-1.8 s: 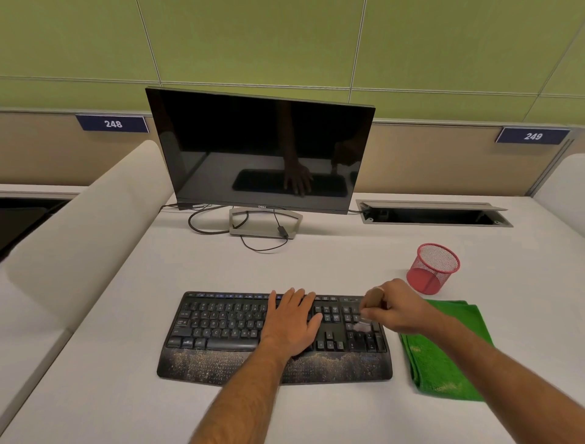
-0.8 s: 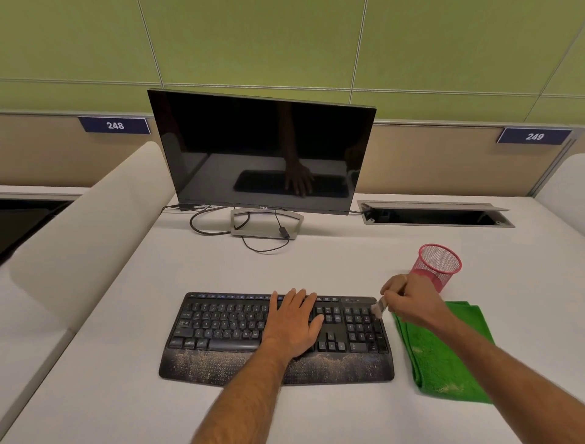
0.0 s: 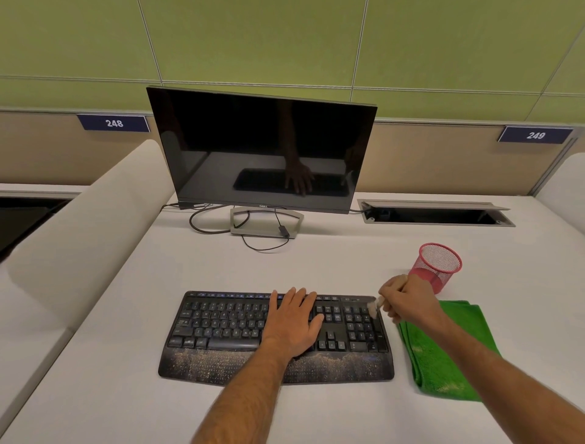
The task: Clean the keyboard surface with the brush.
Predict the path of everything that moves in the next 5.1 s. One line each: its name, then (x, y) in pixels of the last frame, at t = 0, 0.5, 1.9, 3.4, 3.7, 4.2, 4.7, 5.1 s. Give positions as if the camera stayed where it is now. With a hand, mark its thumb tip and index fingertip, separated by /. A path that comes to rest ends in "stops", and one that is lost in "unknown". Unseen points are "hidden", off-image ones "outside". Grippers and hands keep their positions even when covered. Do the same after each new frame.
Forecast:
small wooden-handled brush: (381, 300) (382, 326) (372, 330) (352, 301) (355, 333) (375, 326) (367, 335) (378, 339)
right hand: (388, 294)/(382, 306) (387, 308)/(385, 322) (376, 312)/(379, 326) (361, 299)/(352, 311) (362, 315)/(359, 328) (374, 332)/(366, 338) (372, 338)/(364, 342) (382, 343)/(371, 348)

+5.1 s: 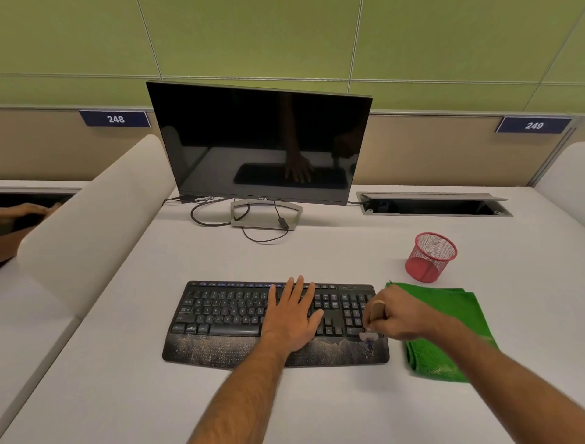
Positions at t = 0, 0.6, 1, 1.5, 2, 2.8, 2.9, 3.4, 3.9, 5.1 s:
small wooden-handled brush: (373, 323) (392, 333) (403, 340) (399, 335) (389, 344) (375, 343) (374, 346) (365, 344) (355, 334) (387, 353)
left hand: (319, 307)/(310, 280) (321, 311)/(311, 284) (322, 316)/(312, 288) (322, 318)/(312, 290) (312, 317)/(304, 289) (294, 317)/(286, 289) stops
right hand: (377, 327)/(366, 331) (388, 340)/(383, 341) (396, 345)/(394, 346) (395, 347)/(389, 347) (382, 349)/(379, 349) (369, 350)/(363, 350) (367, 347)/(362, 346) (360, 350)/(355, 351) (352, 345)/(345, 343) (385, 356)/(377, 356)

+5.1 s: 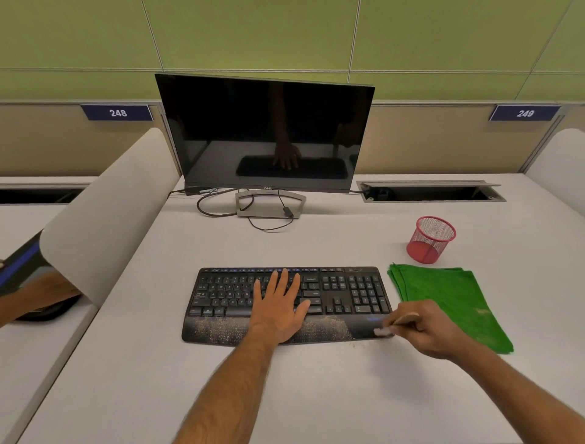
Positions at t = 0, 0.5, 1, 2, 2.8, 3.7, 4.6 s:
small wooden-handled brush: (395, 324) (399, 324) (401, 310) (352, 309) (342, 314) (325, 315) (310, 316)
left hand: (305, 298)/(295, 272) (305, 298)/(296, 272) (304, 297)/(295, 272) (294, 294)/(284, 270) (287, 296)/(277, 270) (286, 295)/(277, 270) (275, 293)/(267, 268)
right hand: (393, 327)/(386, 328) (397, 330)/(391, 334) (398, 318)/(394, 320) (349, 317)/(345, 317) (335, 316)/(331, 317) (318, 318)/(314, 319) (302, 317)/(298, 317)

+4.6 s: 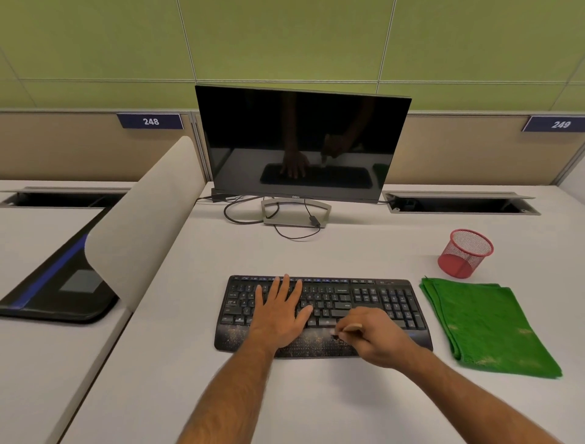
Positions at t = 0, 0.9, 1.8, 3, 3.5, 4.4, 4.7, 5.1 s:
small wooden-handled brush: (346, 330) (374, 324) (404, 324) (412, 338) (400, 335) (389, 341) (384, 339) (377, 332)
right hand: (339, 330)/(334, 330) (380, 327)/(383, 331) (409, 327)/(402, 330) (408, 338)/(402, 340) (397, 342)/(391, 341) (382, 342)/(379, 344) (380, 341)/(375, 341) (373, 339)/(368, 338)

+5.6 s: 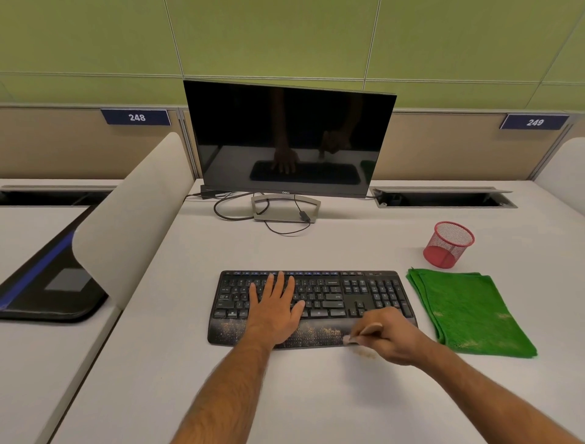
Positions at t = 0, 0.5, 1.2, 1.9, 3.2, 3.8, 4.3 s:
small wooden-handled brush: (361, 333) (351, 323) (345, 323) (333, 323) (324, 332) (342, 337) (341, 332)
left hand: (300, 299)/(290, 275) (299, 299)/(289, 275) (299, 299)/(289, 274) (285, 296)/(277, 273) (280, 299)/(272, 275) stops
right hand: (356, 334)/(353, 335) (347, 329)/(341, 326) (341, 327)/(336, 327) (326, 324)/(322, 326) (318, 331)/(315, 333) (336, 335)/(332, 336) (334, 332)/(331, 335)

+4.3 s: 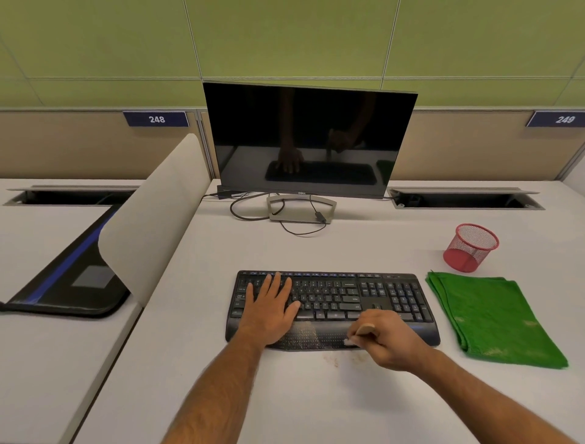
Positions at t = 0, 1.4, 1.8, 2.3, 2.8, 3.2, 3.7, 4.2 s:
small wooden-handled brush: (359, 335) (263, 315) (238, 311) (236, 299) (232, 318) (242, 321) (259, 314) (275, 311)
left hand: (295, 299)/(287, 275) (209, 303)/(214, 280) (209, 303)/(214, 280) (209, 302)/(213, 279) stops
right hand: (352, 335)/(349, 338) (255, 316)/(251, 316) (230, 310)/(231, 315) (229, 303)/(222, 297) (235, 320)/(220, 317) (241, 326)/(232, 323) (251, 315)/(249, 318) (271, 314)/(268, 316)

